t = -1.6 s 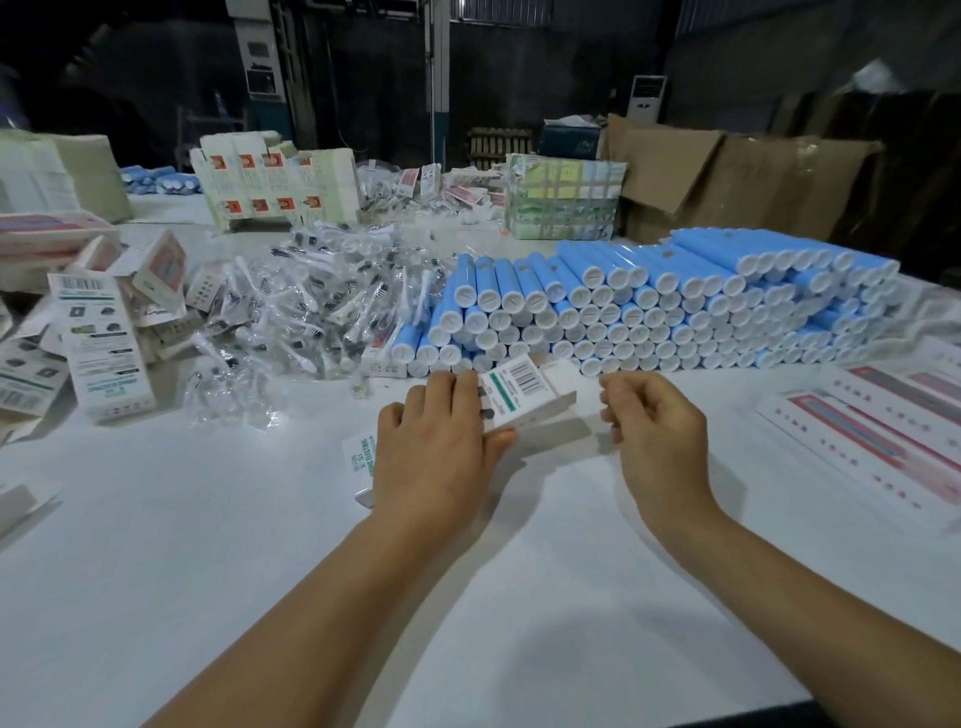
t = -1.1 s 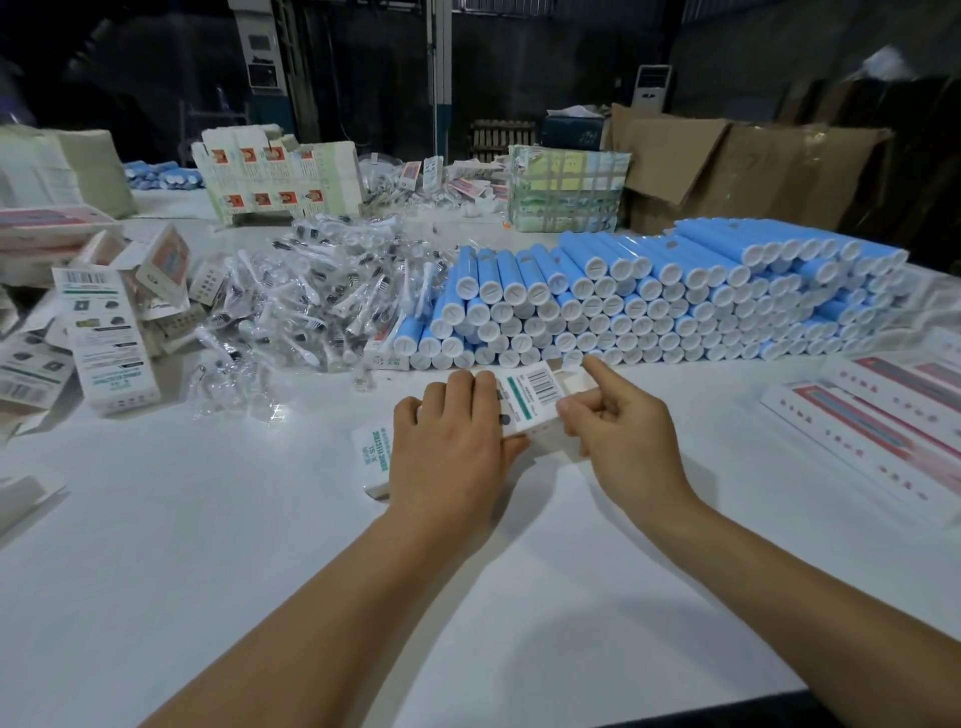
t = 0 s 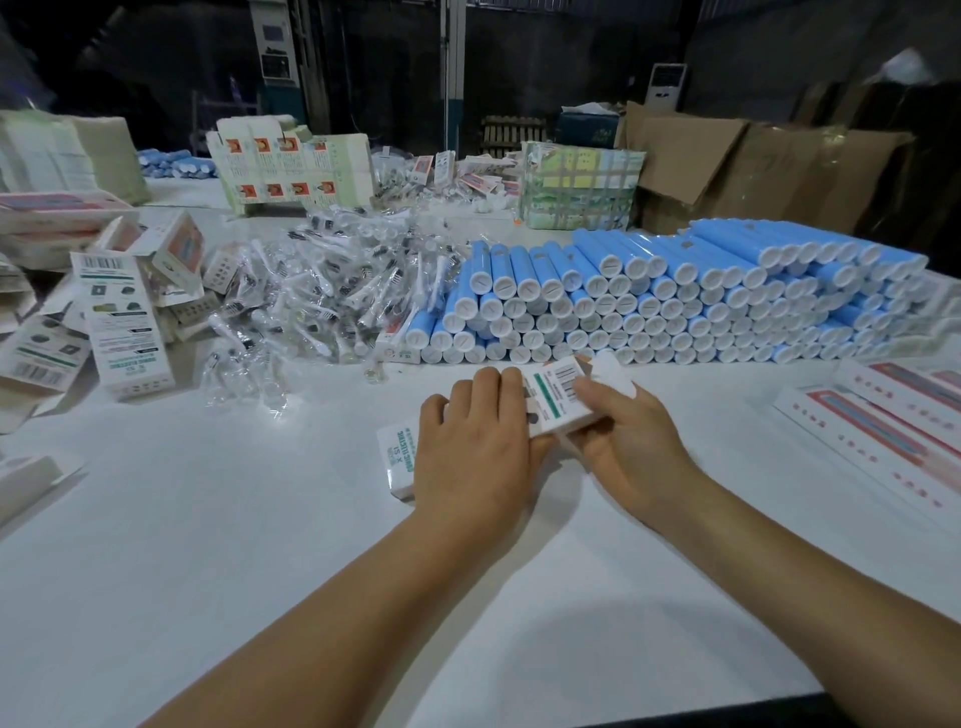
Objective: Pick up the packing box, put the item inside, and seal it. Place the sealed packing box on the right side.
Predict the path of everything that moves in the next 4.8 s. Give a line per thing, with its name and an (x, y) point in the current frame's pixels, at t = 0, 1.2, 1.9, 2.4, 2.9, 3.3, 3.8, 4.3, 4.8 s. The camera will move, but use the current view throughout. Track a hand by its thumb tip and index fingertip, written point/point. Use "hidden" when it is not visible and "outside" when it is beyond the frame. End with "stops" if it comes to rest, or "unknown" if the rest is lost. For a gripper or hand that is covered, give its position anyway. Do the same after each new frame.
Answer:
white and pink toothbrush box: (495, 420) (505, 435) (484, 438) (466, 394) (481, 418) (678, 308) outside hidden hidden
left hand: (549, 435)/(499, 388) (561, 460)/(514, 394) (555, 439)/(499, 386) (432, 337)/(472, 346) (438, 373)/(481, 378) (506, 394)/(532, 398) (509, 414)/(548, 420) (543, 441)/(559, 449) (503, 394)/(514, 398)
right hand: (574, 374)/(558, 362) (603, 389)/(578, 364) (585, 398)/(565, 384) (577, 394)/(565, 373) (504, 464)/(494, 393) (706, 344)/(714, 306) outside (607, 352)/(601, 367) (535, 442)/(526, 459)

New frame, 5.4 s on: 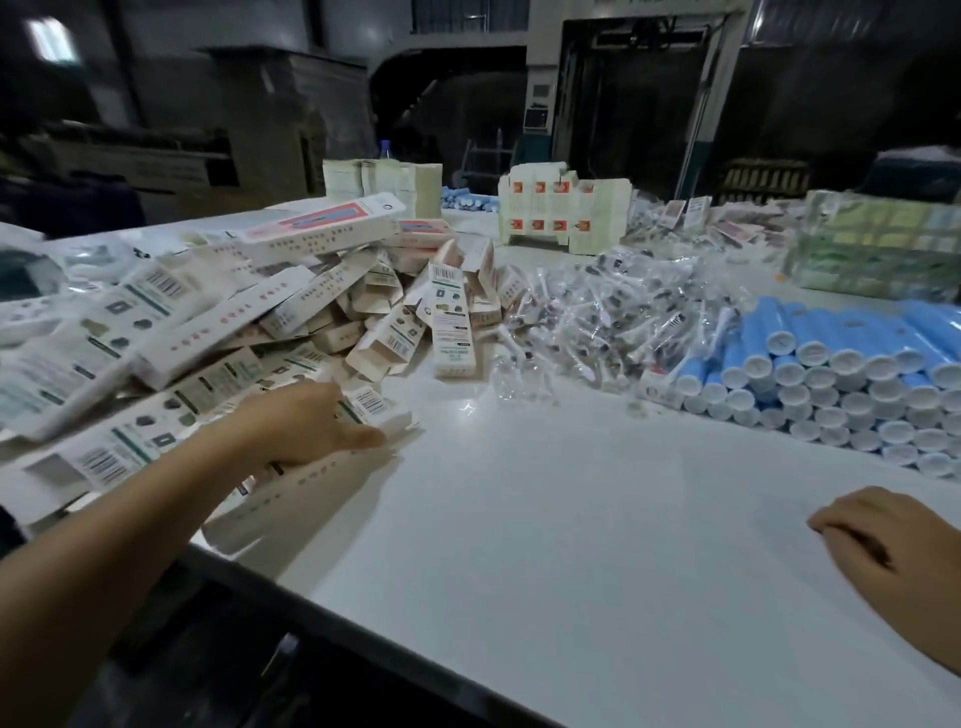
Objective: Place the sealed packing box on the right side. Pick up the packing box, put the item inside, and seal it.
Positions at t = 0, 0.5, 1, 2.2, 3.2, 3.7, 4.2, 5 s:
white and pink toothbrush box: (308, 465) (413, 421) (800, 520) (791, 523) (747, 527) (741, 522) (736, 518) (802, 505)
plastic-wrapped brush head: hidden hidden hidden hidden hidden (526, 384) (795, 318) hidden
left hand: (382, 438)/(333, 420) (473, 412)/(445, 363) (897, 549)/(880, 457) (902, 567)/(880, 470) (869, 553)/(832, 471) unknown
right hand: (835, 545)/(805, 539) (826, 531)/(803, 535) (957, 503)/(940, 490) outside (764, 377)/(752, 394) (540, 389)/(532, 385) (804, 306)/(835, 259) (930, 463)/(896, 454)

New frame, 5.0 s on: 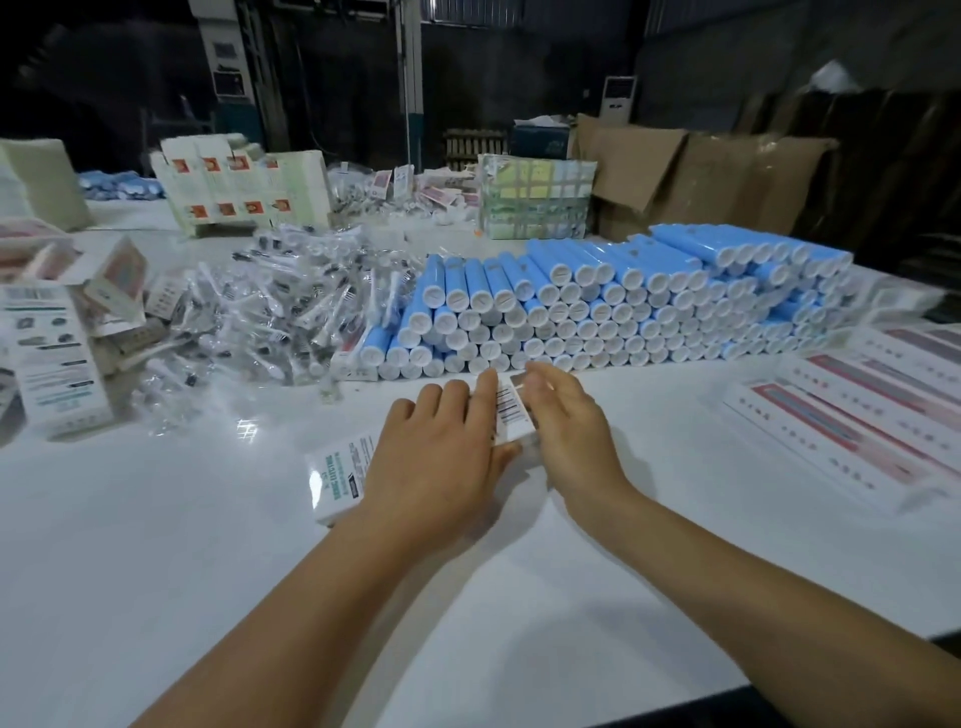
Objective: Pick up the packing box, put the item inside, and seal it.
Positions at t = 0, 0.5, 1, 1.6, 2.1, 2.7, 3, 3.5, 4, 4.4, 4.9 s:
white and pink toothbrush box: (423, 450) (400, 436) (419, 451) (415, 455) (427, 452) (428, 451) (424, 449) (428, 455) (420, 462) (410, 452) (402, 433)
left hand: (513, 433)/(479, 362) (487, 415)/(450, 342) (510, 440)/(477, 371) (510, 435)/(477, 359) (513, 429)/(476, 359) (506, 445)/(468, 380) (511, 443)/(467, 379) (516, 440)/(475, 382) (510, 447)/(480, 365) (512, 421)/(463, 349) (498, 386)/(442, 319)
right hand: (522, 373)/(502, 373) (515, 402)/(506, 378) (495, 404)/(508, 359) (503, 398)/(499, 400) (503, 404)/(492, 385) (527, 383)/(489, 394) (525, 402)/(488, 395) (527, 411)/(513, 378) (516, 419)/(503, 373) (504, 406)/(483, 404) (510, 396)/(488, 375)

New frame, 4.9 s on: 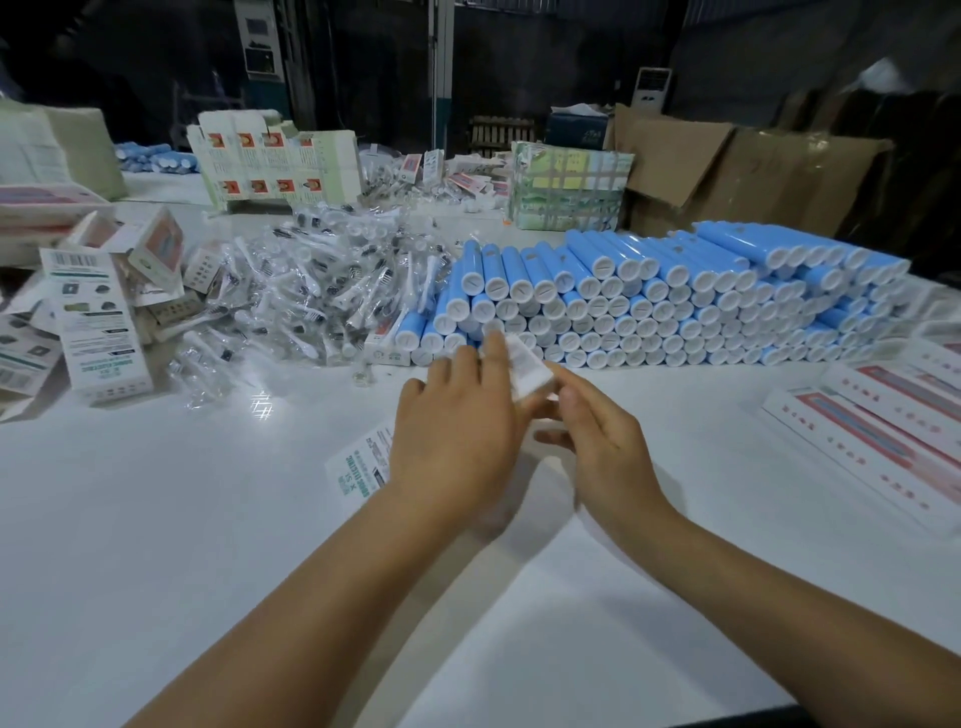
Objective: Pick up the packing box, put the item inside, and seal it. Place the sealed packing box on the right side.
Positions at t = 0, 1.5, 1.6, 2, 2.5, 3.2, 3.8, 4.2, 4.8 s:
white and pink toothbrush box: (443, 420) outside outside hidden hidden hidden hidden hidden hidden
white and pink toothbrush box: (98, 324) (98, 324) (98, 324) (98, 324) (98, 324) (101, 329) (120, 259) (466, 403) (455, 459)
right hand: (554, 389)/(533, 367) outside outside (644, 342)/(622, 343) (546, 456)/(527, 460) unknown

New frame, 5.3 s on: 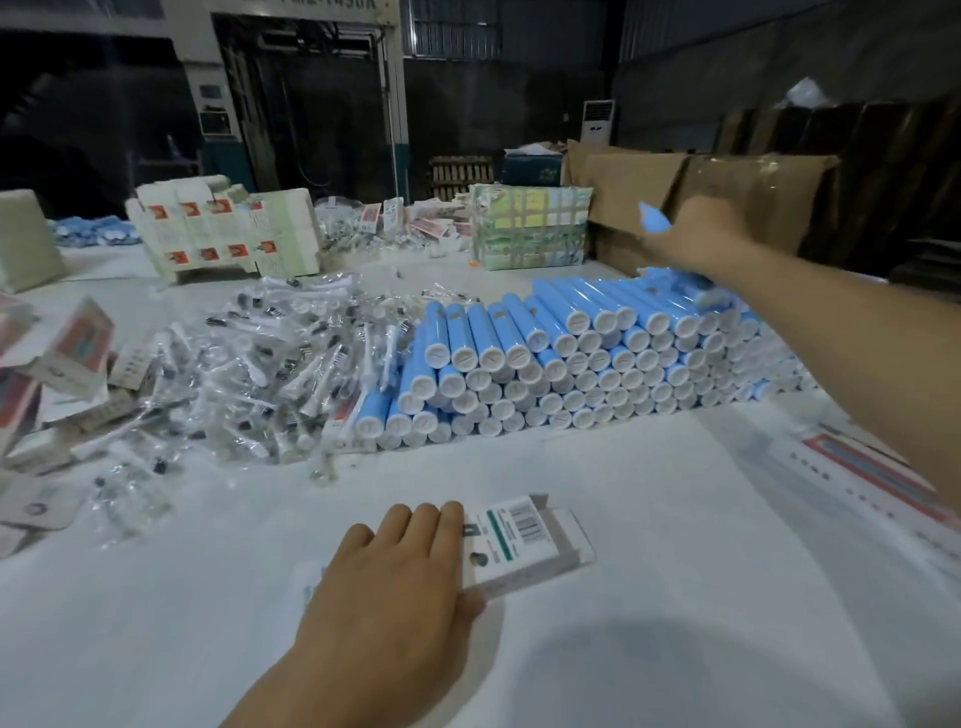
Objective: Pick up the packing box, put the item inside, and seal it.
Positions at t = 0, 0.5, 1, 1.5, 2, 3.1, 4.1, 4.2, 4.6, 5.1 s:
white and pink toothbrush box: (432, 567) (441, 542) (441, 563) (442, 565) (426, 544) (434, 525) (447, 562) (442, 558) (459, 556) (462, 564)
blue toothbrush handle: (676, 245) (595, 456) hidden hidden hidden hidden hidden hidden hidden hidden
plastic-wrapped brush head: hidden hidden hidden (256, 449) (584, 397) hidden hidden hidden hidden hidden
left hand: (488, 581)/(460, 484) (484, 551)/(444, 459) (480, 580)/(450, 491) (463, 577)/(445, 485) (472, 551)/(434, 455) (468, 531)/(424, 442) (474, 601)/(437, 502) (479, 584)/(439, 490) (511, 550)/(461, 453) (516, 571)/(454, 487)
right hand: (652, 240)/(676, 243) (608, 436)/(657, 395) (441, 396)/(429, 413) (304, 472)/(302, 473) (607, 362)/(632, 363) (567, 480)/(552, 461) (544, 501)/(533, 506) (537, 500)/(530, 487) (542, 485)/(529, 465) (570, 474)/(527, 472)

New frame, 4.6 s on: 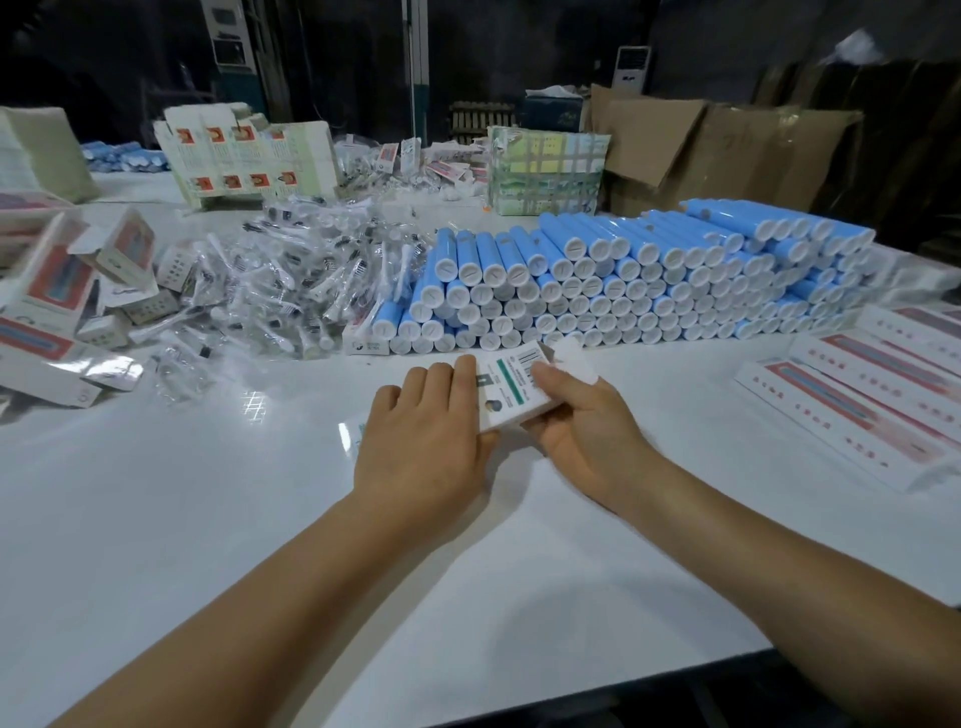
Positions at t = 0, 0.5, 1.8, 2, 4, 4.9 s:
white and pink toothbrush box: (453, 405) (455, 409) (450, 408) (448, 407) outside hidden
left hand: (496, 418)/(461, 341) (499, 431)/(454, 370) (500, 417)/(463, 332) (499, 413)/(463, 329) (493, 401)/(493, 401) (473, 439)/(490, 418)
right hand: (526, 367)/(517, 354) (550, 359)/(515, 360) (540, 375)/(526, 346) (537, 372)/(528, 343) (933, 279)/(911, 272) (524, 424)/(505, 432)

